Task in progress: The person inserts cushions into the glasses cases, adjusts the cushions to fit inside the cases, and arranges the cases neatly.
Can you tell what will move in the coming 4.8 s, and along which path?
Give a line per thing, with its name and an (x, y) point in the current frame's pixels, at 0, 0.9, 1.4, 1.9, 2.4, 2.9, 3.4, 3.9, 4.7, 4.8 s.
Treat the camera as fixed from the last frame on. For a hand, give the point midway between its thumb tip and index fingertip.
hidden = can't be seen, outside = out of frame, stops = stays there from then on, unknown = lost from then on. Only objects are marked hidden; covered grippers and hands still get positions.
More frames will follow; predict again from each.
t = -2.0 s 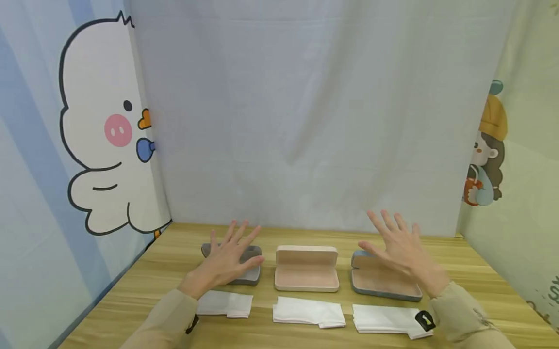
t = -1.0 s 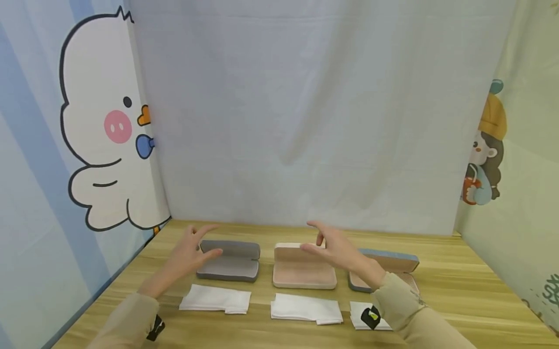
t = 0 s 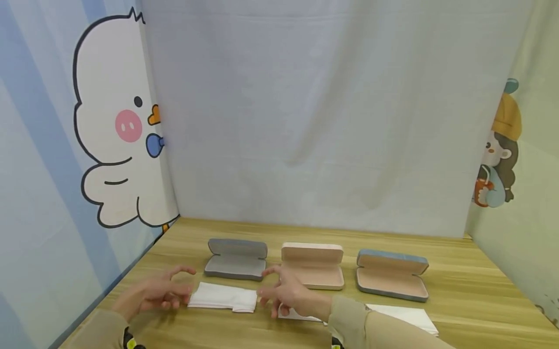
folded white cloth cushion: (223, 297) (223, 297) (225, 297) (227, 291) (231, 264) (236, 264) (236, 266) stops
left hand: (197, 273) (202, 288) (205, 288) (205, 281) (210, 257) (215, 258) (208, 261) (209, 253) (210, 258) (210, 258)
right hand: (257, 277) (251, 290) (250, 295) (251, 288) (252, 263) (259, 264) (262, 265) (255, 263) stops

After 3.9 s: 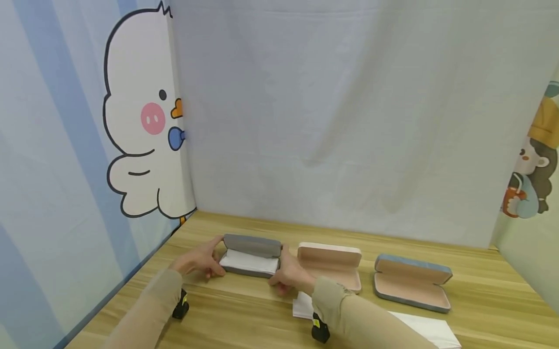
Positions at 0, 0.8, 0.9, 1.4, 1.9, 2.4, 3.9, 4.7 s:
folded white cloth cushion: (305, 307) (305, 307) (305, 307) (305, 307) (305, 307) (305, 307) (335, 311) (330, 272)
left hand: (224, 248) (226, 253) (226, 253) (226, 253) (224, 254) (238, 255) (299, 301) (298, 264)
right hand: (270, 260) (267, 261) (267, 261) (267, 260) (267, 261) (287, 253) (351, 314) (347, 273)

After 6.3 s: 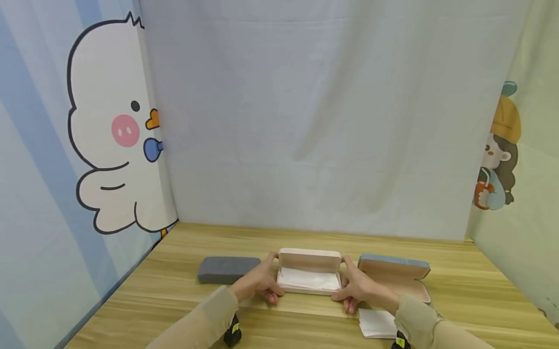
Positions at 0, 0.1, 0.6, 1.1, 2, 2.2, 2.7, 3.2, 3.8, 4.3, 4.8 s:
folded white cloth cushion: (379, 324) (379, 324) (379, 324) (379, 324) (379, 324) (379, 324) (379, 324) (379, 324) (405, 324) (405, 314) (399, 283)
left hand: (279, 268) (279, 268) (280, 270) (280, 270) (279, 270) (280, 269) (294, 265) (345, 303) (359, 315) (362, 303) (358, 274)
right hand: (327, 271) (327, 271) (327, 274) (327, 274) (326, 274) (327, 273) (345, 262) (399, 289) (417, 325) (418, 315) (411, 286)

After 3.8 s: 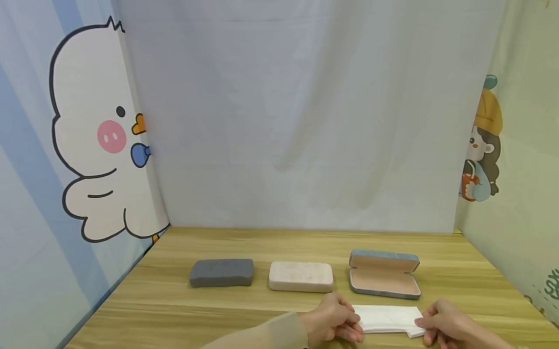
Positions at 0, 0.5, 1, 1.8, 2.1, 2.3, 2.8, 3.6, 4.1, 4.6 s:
folded white cloth cushion: (389, 319) (391, 309) (387, 278) (386, 281) (386, 282) (385, 282) (388, 282) (388, 282) (388, 282) hidden
left hand: (351, 310) (354, 299) (349, 271) (346, 276) (340, 267) (341, 265) (350, 271) stops
right hand: (407, 318) (408, 308) (400, 280) (402, 281) (406, 280) (405, 278) (407, 267) (408, 266) (404, 272) (404, 273)

